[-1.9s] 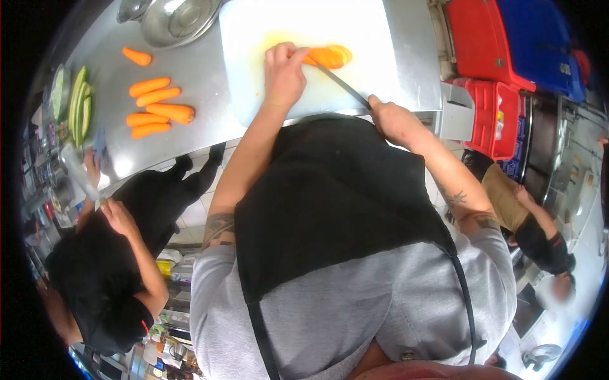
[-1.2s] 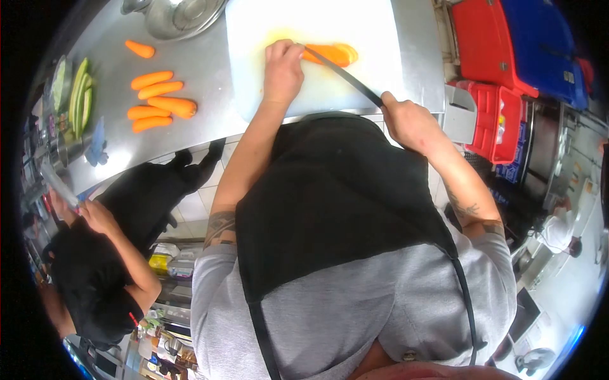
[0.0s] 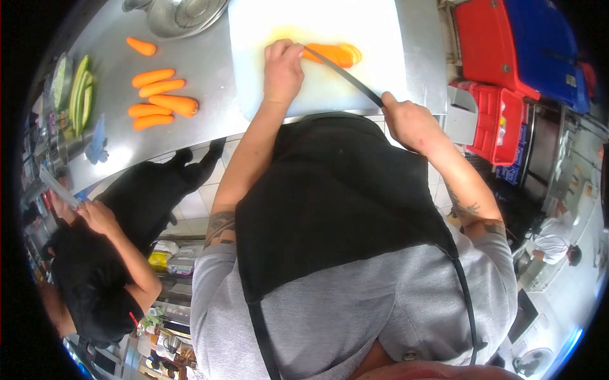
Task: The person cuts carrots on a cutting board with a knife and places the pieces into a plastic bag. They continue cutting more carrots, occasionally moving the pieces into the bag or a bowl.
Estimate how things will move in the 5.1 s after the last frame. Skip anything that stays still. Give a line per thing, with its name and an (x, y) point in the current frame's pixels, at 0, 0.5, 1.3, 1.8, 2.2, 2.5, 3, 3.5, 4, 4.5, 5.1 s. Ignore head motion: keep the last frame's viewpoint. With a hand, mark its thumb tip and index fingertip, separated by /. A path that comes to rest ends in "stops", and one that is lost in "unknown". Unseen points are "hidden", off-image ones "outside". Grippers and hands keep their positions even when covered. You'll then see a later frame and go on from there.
chef's knife: (359, 85) (354, 89) (355, 84) (349, 87) (354, 86) (353, 83) (347, 85) stops
left hand: (299, 55)/(304, 50) (300, 56)/(307, 49) (294, 54)/(297, 50) (295, 55)/(301, 49) (292, 54)/(294, 49) (290, 54)/(294, 49) (291, 54)/(297, 47) (289, 52)/(290, 49) (288, 52)/(290, 49) (290, 53)/(295, 45) (285, 52)/(287, 47)
right hand: (386, 111)/(390, 105) (383, 115)/(380, 110) (390, 114)/(387, 104) (378, 113)/(375, 105) (378, 110)/(380, 103) (386, 111)/(383, 104) (378, 112)/(374, 103) (380, 109)/(378, 102) (386, 110)/(383, 103) (377, 109)/(371, 101) (383, 108)/(378, 99)

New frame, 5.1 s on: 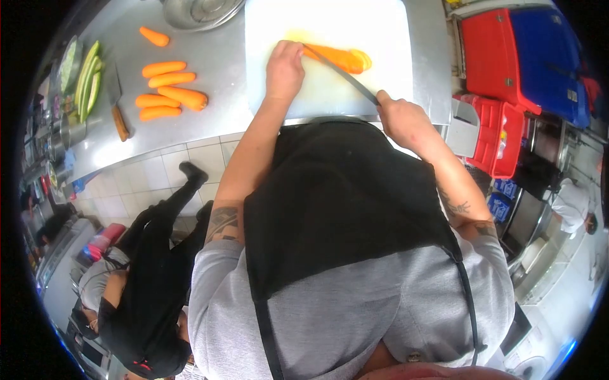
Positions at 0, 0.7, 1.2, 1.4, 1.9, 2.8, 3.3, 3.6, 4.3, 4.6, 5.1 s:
chef's knife: (358, 85) (357, 86) (352, 88) (358, 90) (378, 90) (353, 100) (355, 106) (370, 105) (398, 88) (396, 86) (388, 47)
small carrot end piece: hidden hidden hidden hidden hidden hidden (295, 70) (286, 61) (284, 63) stops
left hand: (298, 52)/(302, 49) (298, 51)/(301, 49) (299, 51)/(305, 45) (299, 51)/(304, 46) (304, 57)/(303, 51) (313, 104)/(307, 78) (307, 96)/(295, 70) (297, 78)/(295, 66) (303, 92)/(302, 90) (303, 54)/(307, 49) (282, 68)/(275, 63)
right hand: (391, 114)/(386, 104) (388, 113)/(386, 107) (376, 112)/(378, 107) (380, 115)/(383, 109) (407, 122)/(415, 122) (373, 118)/(364, 94) (382, 126)/(369, 103) (397, 126)/(391, 104) (409, 113)/(414, 92) (409, 110)/(414, 91) (395, 78)/(395, 66)

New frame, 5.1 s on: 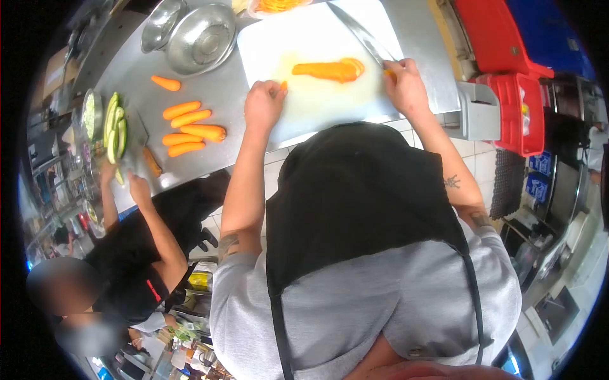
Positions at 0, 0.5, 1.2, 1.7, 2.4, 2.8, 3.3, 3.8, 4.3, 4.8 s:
chef's knife: (373, 47) (373, 50) (385, 85) (377, 78) (375, 81) (376, 82) (369, 80) (363, 75) (357, 72) (358, 76)
sliced carrot: (329, 70) (329, 70) (343, 71) (327, 73) stops
small carrot end piece: (284, 86) (276, 77) (265, 63) stops
left hand: (283, 91)/(277, 88) (285, 59)/(276, 47) (351, 79)/(345, 57) (351, 79)/(353, 67) (350, 79)/(352, 68) (350, 78)/(351, 67) (348, 76)/(347, 66) stops
right hand: (388, 76)/(386, 64) (390, 79)/(391, 61) (405, 115)/(402, 103) (396, 108)/(396, 100) (396, 113)/(396, 108) (396, 110)/(395, 105) (390, 104)/(388, 100) (388, 102)/(387, 97) (385, 99)/(383, 93) (383, 102)/(382, 99)

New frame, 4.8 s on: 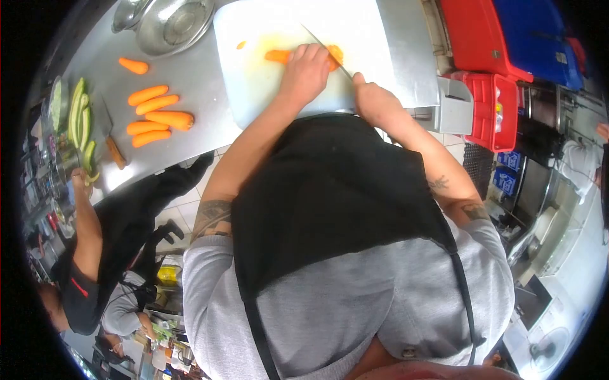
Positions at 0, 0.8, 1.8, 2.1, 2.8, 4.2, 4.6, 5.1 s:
sliced carrot: (304, 57) (311, 57) stops
left hand: (326, 64)/(326, 55) (318, 65)/(321, 55) (318, 64)/(320, 53) (317, 63)/(318, 52) (313, 62)/(315, 53) (305, 63)/(309, 55) stops

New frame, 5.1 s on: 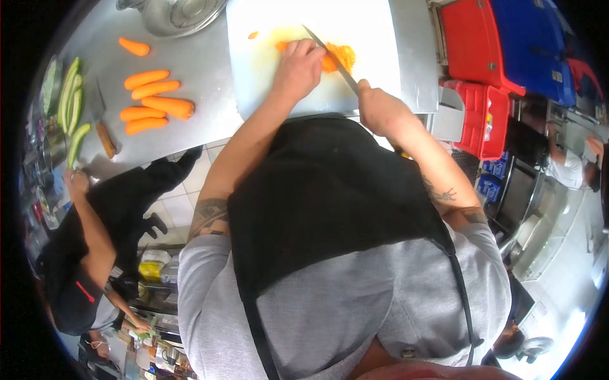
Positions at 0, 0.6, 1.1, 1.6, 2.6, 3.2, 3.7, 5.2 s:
chef's knife: (344, 71) (337, 69) (333, 60) (335, 63) (330, 69) (325, 62) (326, 66) (319, 67)
left hand: (319, 60)/(324, 53) (317, 59)/(320, 52) (311, 61)/(316, 52) (310, 61)/(315, 50) (308, 59)/(312, 51) (306, 57)/(309, 51) (298, 57)/(302, 49) (295, 58)/(300, 49)
right hand: (370, 104)/(367, 95) (358, 99)/(358, 93) (358, 87)/(357, 81) (361, 92)/(361, 86) (354, 102)/(352, 93) (348, 88)/(349, 81) (346, 88)/(347, 84) (340, 96)/(339, 87)

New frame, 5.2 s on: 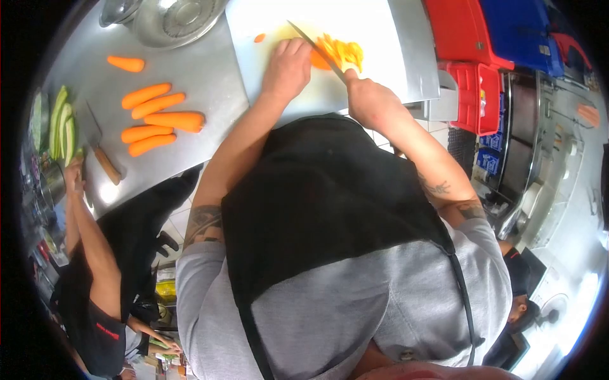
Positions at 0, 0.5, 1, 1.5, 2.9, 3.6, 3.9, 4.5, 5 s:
left hand: (306, 58)/(310, 49) (306, 57)/(309, 50) (304, 56)/(307, 49) (298, 61)/(303, 50) (298, 56)/(299, 49) (292, 53)/(292, 50) (291, 53)/(291, 51) stops
right hand: (357, 93)/(355, 85) (355, 99)/(351, 89) (345, 94)/(345, 88) (347, 92)/(346, 85) (353, 97)/(349, 87) (360, 108)/(356, 95) (356, 105)/(352, 96) stops

